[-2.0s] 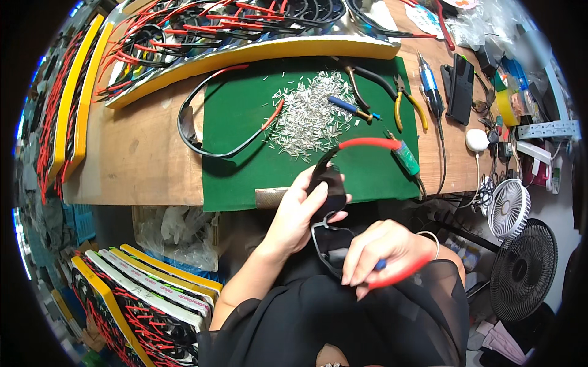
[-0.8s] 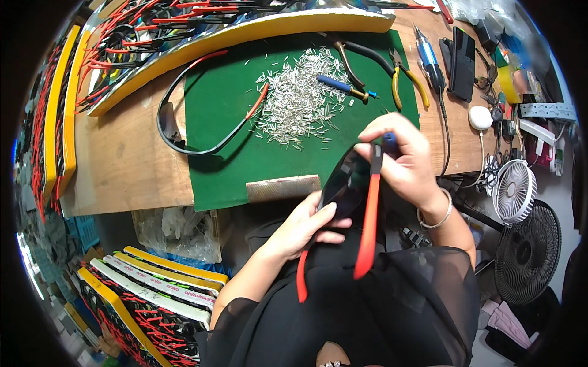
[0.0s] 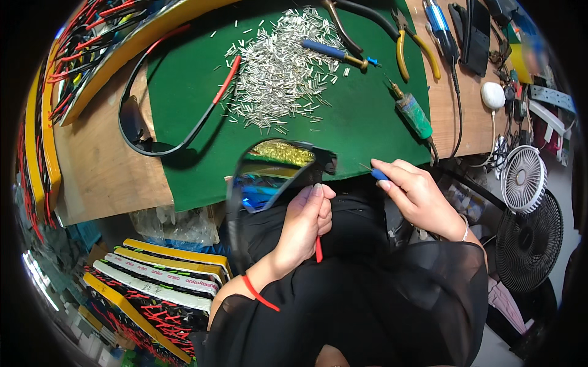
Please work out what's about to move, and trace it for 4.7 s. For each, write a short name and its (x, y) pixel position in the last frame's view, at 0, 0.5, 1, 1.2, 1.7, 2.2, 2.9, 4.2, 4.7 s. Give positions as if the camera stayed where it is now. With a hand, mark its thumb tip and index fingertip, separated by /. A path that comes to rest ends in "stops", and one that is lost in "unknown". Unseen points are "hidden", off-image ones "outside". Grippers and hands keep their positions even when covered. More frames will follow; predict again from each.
black sunglasses with red temple tips: (264, 174) (254, 179) (259, 178) (261, 178) (260, 189) (269, 202) (249, 157) (138, 167) (149, 142)
small blue-handled screwdriver: (379, 175) (352, 175) (348, 175) (348, 173) (348, 175) (344, 176) (375, 167) (339, 88) (356, 97)
right hand: (380, 189)/(374, 164) (354, 177)/(350, 172) (352, 177)/(348, 172) (351, 179)/(349, 170) (349, 183)/(353, 172) (353, 184)/(361, 178) (376, 180)/(376, 162) (357, 102)/(342, 83) (209, 179)/(177, 144)

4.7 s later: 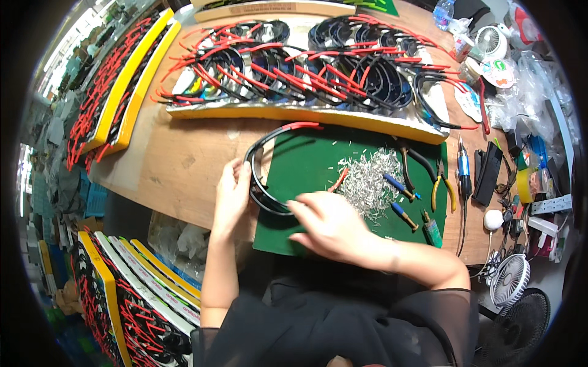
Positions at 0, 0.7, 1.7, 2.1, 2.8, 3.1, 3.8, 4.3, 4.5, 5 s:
black sunglasses with red temple tips: (254, 183) (288, 29) (290, 31) hidden hidden hidden (303, 32) (303, 32) (303, 32) hidden
black sunglasses with red temple tips: (260, 174) (288, 25) (289, 31) hidden hidden hidden (311, 32) (311, 32) (311, 32) hidden
black sunglasses with red temple tips: hidden hidden hidden (275, 31) outside outside (255, 204) (250, 201) (246, 195) (297, 253)
black sunglasses with red temple tips: hidden hidden hidden (272, 32) (267, 2) (237, 2) (254, 196) (252, 188) (248, 185) (252, 180)
left hand: (248, 163)/(243, 159) (248, 190)/(242, 182) (255, 199)/(251, 191) (256, 200)/(252, 192) (253, 197)/(251, 191) (250, 193)/(249, 187) (225, 184)/(221, 176) (216, 169)/(215, 157) (209, 159)/(207, 145) (268, 194)/(274, 180)
right hand: (305, 233)/(302, 201) (297, 53)/(304, 45) (295, 41)/(293, 34) (280, 42)/(280, 36) (260, 13)/(260, 9) (236, 22)/(234, 14) (280, 238)/(267, 219) (293, 174)/(302, 154) (281, 173)/(286, 162) (335, 245)/(329, 232)

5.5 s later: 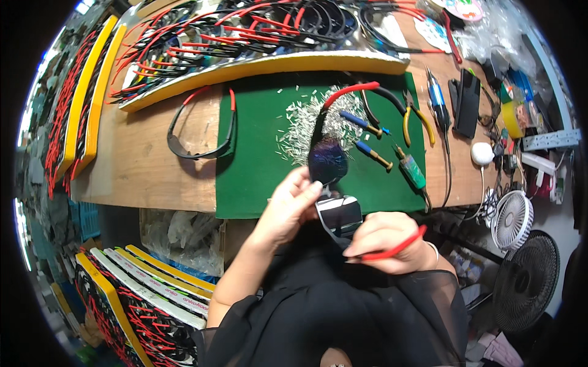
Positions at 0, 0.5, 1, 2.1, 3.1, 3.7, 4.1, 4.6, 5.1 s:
small blue-handled screwdriver: (371, 154) (371, 154) (371, 154) (363, 213) (355, 213) (356, 214) (359, 208) (364, 200) (355, 196)
black sunglasses with red temple tips: (331, 191) (346, 221) (352, 253) (326, 262) (329, 261) (331, 264) (333, 263) (343, 263) (335, 231)
left hand: (318, 182)/(321, 168) (345, 206)/(349, 203) (355, 225)/(362, 222) (334, 219)/(350, 228) (338, 217)/(355, 228) (343, 219)/(360, 234) (343, 223)/(359, 237) (358, 224)/(365, 214) (339, 229)/(349, 228)
right hand: (352, 262)/(349, 254) (368, 177)/(366, 157) (362, 187)/(363, 187) (364, 217)/(359, 214) (363, 223)/(364, 212) (367, 223)/(367, 216) (357, 212)/(363, 214) (349, 219)/(354, 213) (359, 200)/(349, 173)

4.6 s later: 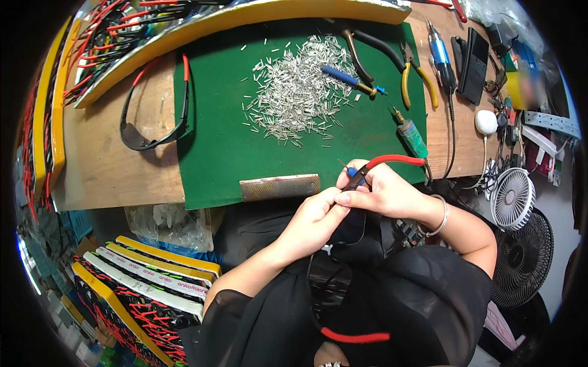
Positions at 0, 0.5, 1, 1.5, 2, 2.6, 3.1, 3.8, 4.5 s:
small blue-handled screwdriver: (356, 176) (356, 198) (356, 195) (355, 191) (351, 191) stops
black sunglasses with red temple tips: (334, 250) (323, 207) (261, 172) (259, 174) (272, 178) (271, 184) (269, 188) (276, 196) (275, 184)
left hand: (350, 204)/(357, 190) (328, 207)/(339, 203) (320, 195)/(335, 200) (320, 195)/(334, 200) (320, 195)/(335, 202) (323, 194)/(334, 206) (323, 194)/(334, 206) (327, 194)/(336, 209) (323, 191)/(335, 203)
right hand: (340, 200)/(344, 190) (353, 187)/(341, 161) (361, 204)/(358, 194) (361, 196)/(356, 190) (349, 195)/(358, 205) (348, 196)/(357, 193) (344, 193)/(348, 193) (351, 200)/(352, 189) (346, 190)/(362, 190)

